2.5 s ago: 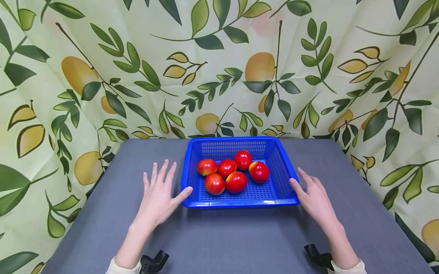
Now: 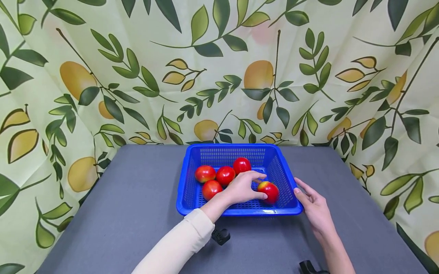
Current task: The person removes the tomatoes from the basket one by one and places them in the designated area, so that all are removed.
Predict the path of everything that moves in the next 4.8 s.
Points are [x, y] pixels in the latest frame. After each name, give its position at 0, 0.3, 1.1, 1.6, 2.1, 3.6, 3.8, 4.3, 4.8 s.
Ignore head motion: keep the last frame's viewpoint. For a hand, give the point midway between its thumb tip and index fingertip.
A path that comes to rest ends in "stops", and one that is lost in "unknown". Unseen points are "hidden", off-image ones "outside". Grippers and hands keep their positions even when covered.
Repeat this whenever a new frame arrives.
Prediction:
red and yellow tomato with green calyx: [268, 193] [271, 201] [272, 201] [272, 201] [273, 200] [273, 198] [272, 197] [236, 179] [171, 160]
left hand: [270, 187] [272, 194] [276, 200] [277, 196] [281, 198] [280, 198] [279, 196] [242, 179] [173, 159]

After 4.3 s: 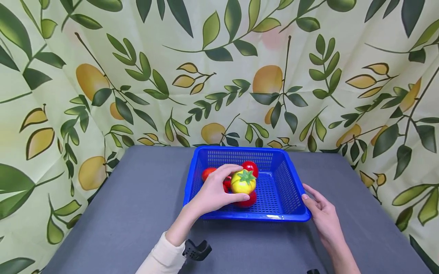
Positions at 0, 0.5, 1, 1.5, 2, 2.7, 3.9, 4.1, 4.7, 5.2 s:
red and yellow tomato with green calyx: [244, 183] [179, 162] [166, 170] [165, 169] [165, 169] [167, 169] stops
left hand: [250, 183] [181, 161] [166, 168] [163, 168] [163, 168] [165, 168] [165, 170] [164, 169] [184, 173] [237, 192]

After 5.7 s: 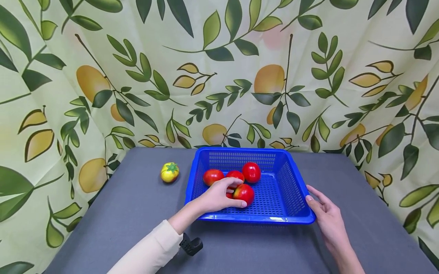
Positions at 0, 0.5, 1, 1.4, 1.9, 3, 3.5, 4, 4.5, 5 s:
red and yellow tomato with green calyx: [244, 196] [247, 198] [252, 203] [255, 205] [256, 206] [258, 207] [257, 207] stops
left hand: [246, 194] [251, 195] [256, 198] [258, 204] [259, 205] [262, 207] stops

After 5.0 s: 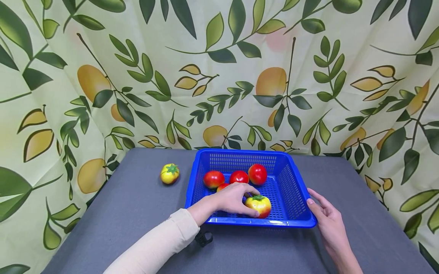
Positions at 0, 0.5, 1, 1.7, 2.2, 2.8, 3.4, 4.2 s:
red and yellow tomato with green calyx: [259, 206] [259, 205] [259, 205] [247, 191] [206, 178] [150, 162] [144, 169] [149, 176]
left hand: [263, 207] [263, 205] [264, 204] [251, 191] [207, 178] [151, 163] [144, 169] [147, 175]

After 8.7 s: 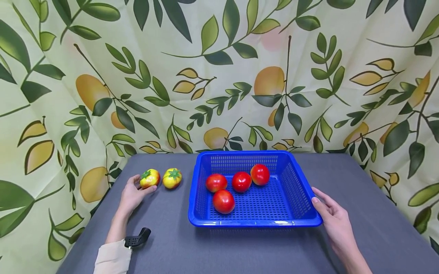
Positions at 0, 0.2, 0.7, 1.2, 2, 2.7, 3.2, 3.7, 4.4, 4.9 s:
red tomato: [224, 202] [224, 202] [224, 202] [224, 202] [224, 202] [224, 202] [224, 202] [224, 202] [225, 202] [236, 210]

